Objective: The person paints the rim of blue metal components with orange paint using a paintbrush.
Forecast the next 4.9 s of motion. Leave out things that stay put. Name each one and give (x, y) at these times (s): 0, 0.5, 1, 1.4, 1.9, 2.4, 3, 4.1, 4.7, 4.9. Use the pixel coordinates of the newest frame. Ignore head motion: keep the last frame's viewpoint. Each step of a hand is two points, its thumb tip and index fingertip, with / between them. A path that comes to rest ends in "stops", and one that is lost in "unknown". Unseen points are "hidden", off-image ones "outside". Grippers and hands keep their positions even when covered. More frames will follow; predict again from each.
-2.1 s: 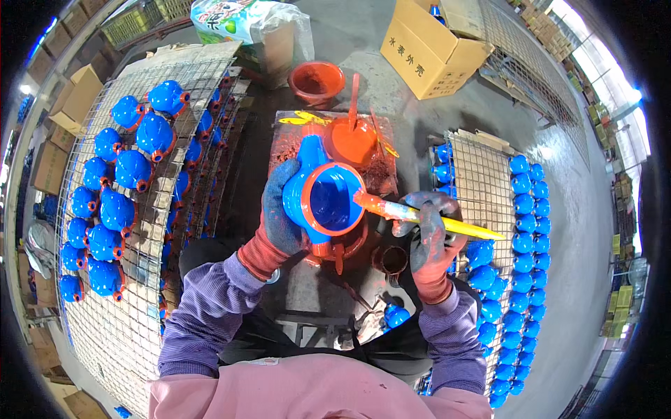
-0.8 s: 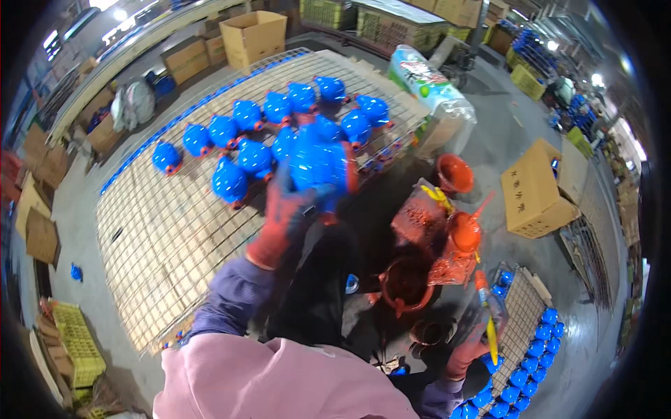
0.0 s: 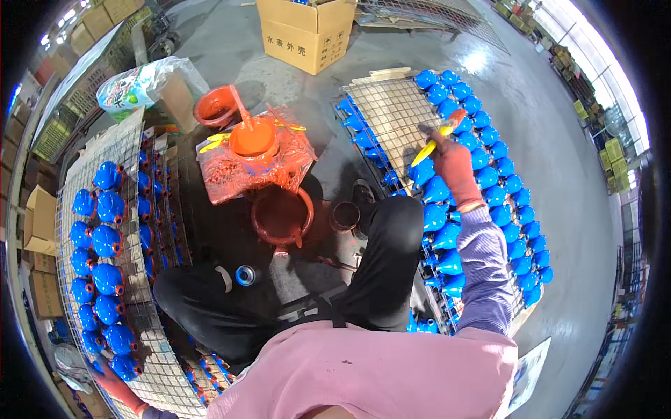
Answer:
paintbrush with yellow handle: (439, 136) (408, 167) (383, 123) (318, 148) (275, 129) (270, 138) (296, 123) (336, 130) (299, 193) (297, 191)
blue metal meter housing: (423, 171) (424, 169) (325, 146) (177, 179) (133, 172) (134, 169) (169, 160) (285, 203) (238, 171) (238, 174)
left hand: (101, 363)/(90, 352) (181, 257)/(167, 237) (271, 188)/(295, 177) (151, 196)/(167, 148) (111, 197)/(128, 164) (115, 191)/(131, 162) (166, 174)/(172, 148) (291, 237)/(270, 176) (249, 192)/(236, 163) (224, 179)/(242, 170)
right hand: (432, 148)/(421, 129) (406, 187)/(406, 185) (366, 141)/(369, 129) (308, 170)/(296, 151) (272, 134)/(270, 127) (266, 142)/(271, 136) (297, 124)/(295, 119) (311, 144)/(317, 128) (300, 207)/(283, 187) (297, 215)/(281, 190)

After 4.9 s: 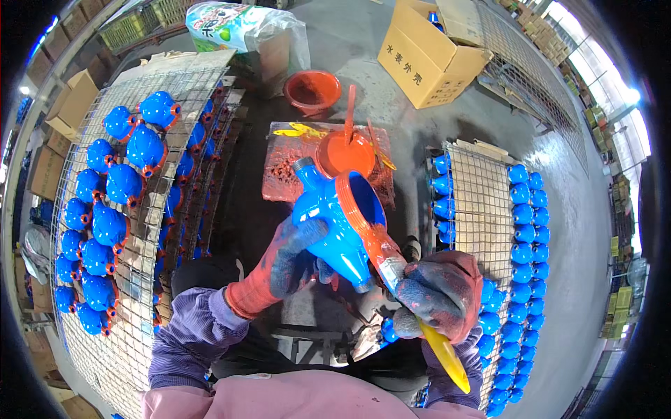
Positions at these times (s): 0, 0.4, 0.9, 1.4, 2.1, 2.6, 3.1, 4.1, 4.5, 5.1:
paintbrush with yellow handle: (411, 299) (435, 259) (449, 218) (416, 247) (440, 224) (453, 206) (453, 199) (411, 218) (419, 258) (426, 224)
blue metal meter housing: (338, 222) (321, 225) (332, 213) (332, 216) (313, 213) (344, 237) (338, 229) (352, 273) (348, 252) (314, 247)
left hand: (321, 225)/(338, 211) (269, 189)/(355, 209) (307, 202)/(341, 199) (329, 217)/(332, 195) (270, 180)/(358, 222) (342, 240)/(342, 200) (338, 242)/(338, 203) (340, 295)/(362, 237) (351, 279)/(346, 220) (310, 222)/(371, 251)
right hand: (389, 313)/(405, 302) (428, 262)/(440, 245) (448, 218)/(453, 199) (402, 255)/(412, 225) (437, 229)/(441, 212) (458, 209)/(447, 191) (471, 196)/(447, 183) (392, 223)/(404, 227) (390, 264)/(394, 246) (436, 220)/(426, 199)

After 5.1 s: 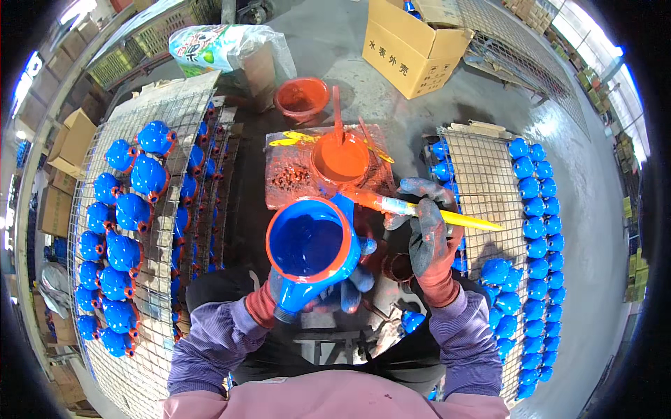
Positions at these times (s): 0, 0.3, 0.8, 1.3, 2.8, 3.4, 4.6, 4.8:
paintbrush with yellow handle: (419, 211) (417, 209) (443, 183) (442, 190) (409, 205) (436, 219) (414, 246) (374, 271)
blue metal meter housing: (312, 247) (305, 239) (265, 209) (346, 261) (338, 270) (342, 281) (305, 184) (292, 175)
left hand: (306, 224)/(369, 244) (300, 220)/(362, 231) (208, 185)/(303, 169) (335, 265)/(350, 225) (304, 246)/(361, 232) (326, 281)/(371, 241) (253, 172)/(294, 154) (240, 168)/(282, 145)
right hand: (428, 205)/(416, 186) (421, 205)/(411, 187) (450, 178)/(434, 160) (438, 181)/(430, 183) (435, 207)/(414, 190) (447, 210)/(430, 200) (422, 244)/(419, 225) (382, 280)/(377, 247)

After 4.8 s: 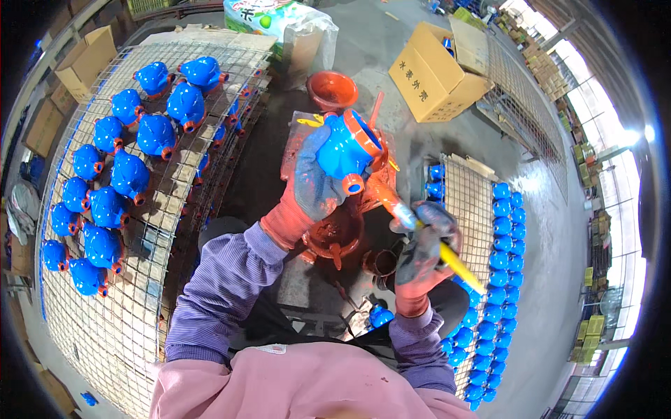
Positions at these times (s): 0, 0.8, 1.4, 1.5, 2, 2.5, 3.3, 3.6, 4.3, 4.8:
paintbrush with yellow handle: (421, 230) (419, 237) (515, 255) (518, 266) (451, 265) (467, 255) (435, 226) (418, 185) (381, 162) (412, 170)
blue metal meter housing: (347, 149) (73, 234) (78, 302) (77, 306) stops
blue metal meter housing: (463, 285) (463, 285) (463, 285) (463, 285) (463, 285) (460, 276) (358, 113) (299, 111) (272, 94) (334, 125)
left hand: (322, 125)/(356, 121) (85, 246)/(65, 228) (69, 288)/(53, 288) (61, 276)/(45, 272) (204, 223)/(184, 183) (288, 231)/(290, 203) (279, 102)/(331, 99) (248, 97)/(298, 94) (226, 104)/(261, 92) (322, 147)/(323, 133)
right hand: (429, 236)/(425, 214) (400, 242)/(406, 221) (505, 256)/(514, 238) (506, 267)/(515, 253) (438, 279)/(439, 275) (458, 259)/(460, 255) (428, 239)/(431, 206) (413, 192)/(413, 179) (376, 166)/(380, 160) (417, 176)/(416, 165)

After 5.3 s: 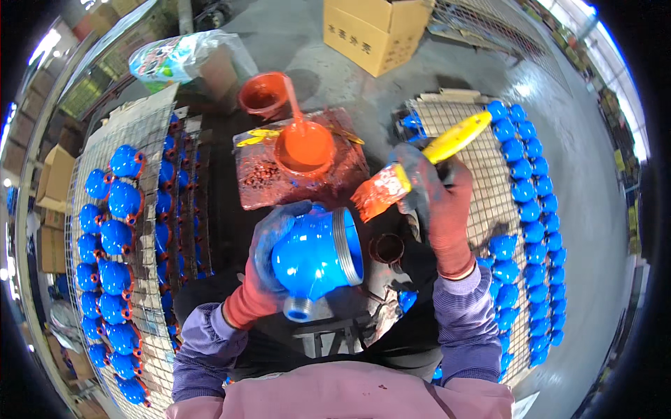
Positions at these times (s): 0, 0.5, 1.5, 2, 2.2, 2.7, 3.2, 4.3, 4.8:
paintbrush with yellow handle: (421, 163) (439, 220) (377, 236) (394, 191) (357, 214) (354, 223) (404, 161) (364, 225) (381, 187)
blue metal meter housing: (318, 258) (332, 258) (258, 222) (266, 214) (274, 213) (257, 212) (258, 224) (311, 242) (289, 249)
left hand: (334, 290)/(297, 218) (335, 288)/(319, 225) (223, 201)/(299, 197) (238, 205)/(290, 195) (269, 213)/(293, 207) (213, 202)/(286, 197) (214, 209)/(281, 187) (325, 269)/(301, 210) (261, 221)/(314, 223)
right hand: (407, 157)/(404, 162) (406, 222)/(408, 204) (375, 236)/(375, 223) (392, 196)/(392, 173) (353, 233)/(356, 203) (346, 234)/(344, 205) (411, 157)/(395, 142) (344, 238)/(343, 220) (377, 192)/(377, 170)

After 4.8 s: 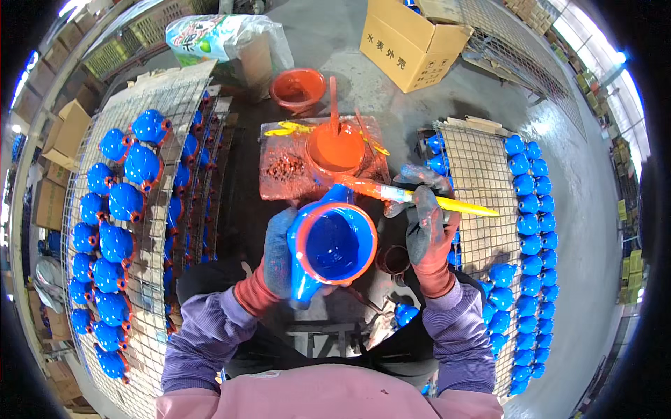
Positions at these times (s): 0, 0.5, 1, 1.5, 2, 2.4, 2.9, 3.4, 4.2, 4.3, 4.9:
paintbrush with yellow handle: (417, 197) (427, 178) (432, 182) (388, 198) (396, 209) (419, 213) (403, 205) (432, 216) (413, 223) (416, 230) (381, 250)
blue metal meter housing: (329, 241) (314, 213) (328, 249) (348, 261) (349, 251) (340, 244) (333, 278) (341, 279) (314, 223) (306, 211) (275, 170)
left hand: (297, 210)/(349, 221) (256, 188)/(331, 187) (301, 218)/(334, 211) (343, 283)/(348, 236) (344, 274)/(345, 227) (342, 250)/(343, 214) (309, 242)/(364, 240) (329, 261)/(371, 240) (277, 194)/(317, 185) (264, 180)/(307, 172) (232, 155)/(267, 136)
right hand: (413, 202)/(416, 181) (440, 178)/(415, 162) (426, 172)/(413, 170) (375, 192)/(391, 207) (374, 217)/(383, 204) (410, 211)/(411, 198) (444, 204)/(420, 198) (434, 212)/(420, 194) (414, 219)/(420, 202) (420, 225)/(419, 213) (399, 256)/(385, 229)

